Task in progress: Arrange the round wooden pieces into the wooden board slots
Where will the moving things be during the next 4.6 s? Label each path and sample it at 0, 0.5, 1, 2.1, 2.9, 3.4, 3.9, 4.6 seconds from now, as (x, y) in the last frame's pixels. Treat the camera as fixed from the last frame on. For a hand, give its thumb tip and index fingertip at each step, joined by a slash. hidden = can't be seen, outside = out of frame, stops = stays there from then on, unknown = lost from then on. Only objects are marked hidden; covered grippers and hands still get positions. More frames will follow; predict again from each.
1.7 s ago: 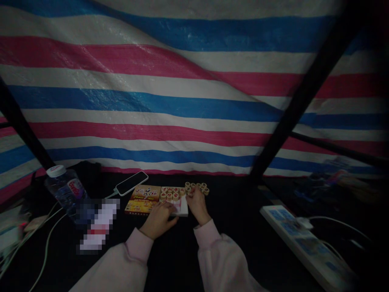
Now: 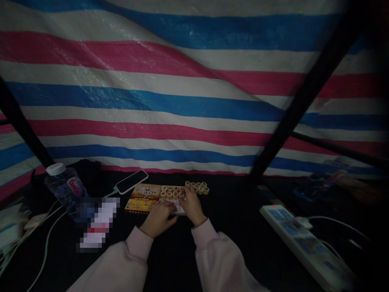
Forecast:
round wooden chess piece: (206, 190) (206, 189) (206, 189) (165, 200) (165, 200) hidden hidden hidden
round wooden chess piece: (201, 190) (201, 190) (201, 190) (201, 190) (201, 190) (200, 189) (199, 188) (183, 195)
left hand: (177, 217)/(177, 212) (177, 216)/(177, 211) (175, 214)/(176, 213) (154, 193)/(155, 187) (159, 197)/(158, 190) stops
right hand: (182, 196)/(181, 193) (202, 195)/(207, 183) (206, 193)/(205, 186) (169, 204)/(165, 193) (171, 203)/(165, 197) (197, 194)/(196, 185) (200, 192)/(198, 185) (180, 197)/(183, 194)

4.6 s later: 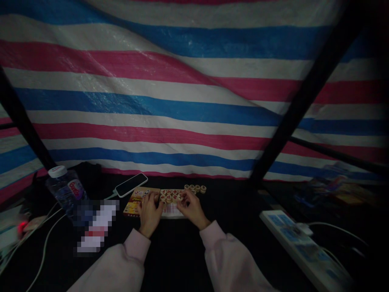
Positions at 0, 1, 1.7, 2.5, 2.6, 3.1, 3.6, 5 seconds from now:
round wooden chess piece: (182, 199) (170, 206) stops
round wooden chess piece: (193, 194) (193, 194) (193, 194) (193, 194) (193, 194) (193, 194) (194, 194) (178, 204)
right hand: (179, 201)/(181, 198) (181, 208)/(172, 208) (179, 209)/(169, 205) (181, 204)/(173, 205) (188, 200)/(181, 195) (195, 197)/(194, 191) (194, 196)/(194, 191) (179, 205)/(180, 208)

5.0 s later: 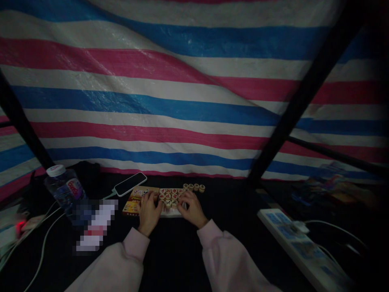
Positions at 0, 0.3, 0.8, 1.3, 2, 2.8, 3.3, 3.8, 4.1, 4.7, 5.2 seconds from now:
round wooden chess piece: hidden hidden hidden hidden hidden (188, 193) (189, 193) (182, 201) (181, 203) stops
right hand: (178, 204)/(179, 207) (179, 206)/(177, 211) (184, 199)/(180, 201) (182, 200)/(177, 196) (187, 199)/(179, 192) (189, 197)/(186, 195) (188, 195)/(189, 191) (182, 204)/(183, 200) (181, 207)/(182, 204) (183, 202)/(184, 199) (198, 197)/(200, 186)

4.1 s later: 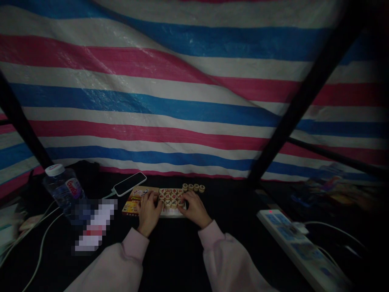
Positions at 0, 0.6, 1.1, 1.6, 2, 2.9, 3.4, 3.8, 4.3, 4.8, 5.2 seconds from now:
round wooden chess piece: (202, 188) (202, 188) (202, 188) (200, 189) (199, 189) (195, 190) (203, 184) (200, 186) (201, 189) (163, 204) (164, 210)
right hand: (181, 207)/(182, 204) (183, 202)/(184, 200) (198, 197)/(200, 187) (201, 195)/(200, 190) (199, 193)/(199, 187) (193, 193)/(197, 191) (200, 187)/(201, 184) (198, 188)/(198, 185) (198, 189)/(201, 188) (162, 209)/(160, 203) (162, 211)/(162, 210)

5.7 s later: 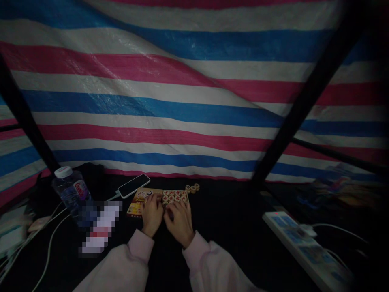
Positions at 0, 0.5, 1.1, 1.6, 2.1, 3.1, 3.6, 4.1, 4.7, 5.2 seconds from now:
round wooden chess piece: (196, 187) (196, 187) (198, 187) (198, 184) (173, 209) (174, 211) stops
right hand: (167, 212)/(167, 211) (202, 194)/(196, 179) (199, 191)/(196, 187) (196, 185)/(199, 182) (173, 217)/(169, 210) (174, 213)/(175, 212) (174, 213)/(175, 214) (185, 198)/(181, 194) (194, 195)/(191, 192) (192, 196)/(192, 193)

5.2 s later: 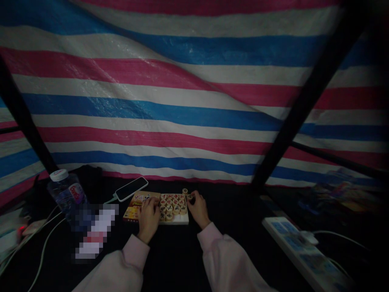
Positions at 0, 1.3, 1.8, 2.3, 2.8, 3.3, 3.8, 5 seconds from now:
round wooden chess piece: (190, 197) (177, 213) (177, 216) stops
round wooden chess piece: (185, 191) (185, 191) (185, 191) (185, 191) (185, 191) (185, 191) (185, 192) (183, 214)
right hand: (190, 199)/(190, 196) (176, 218)/(176, 214) (180, 213)/(185, 217) (176, 217)/(184, 219) (182, 206)/(182, 214) (183, 204)/(179, 208) (195, 199)/(187, 190) (185, 218)/(177, 214)

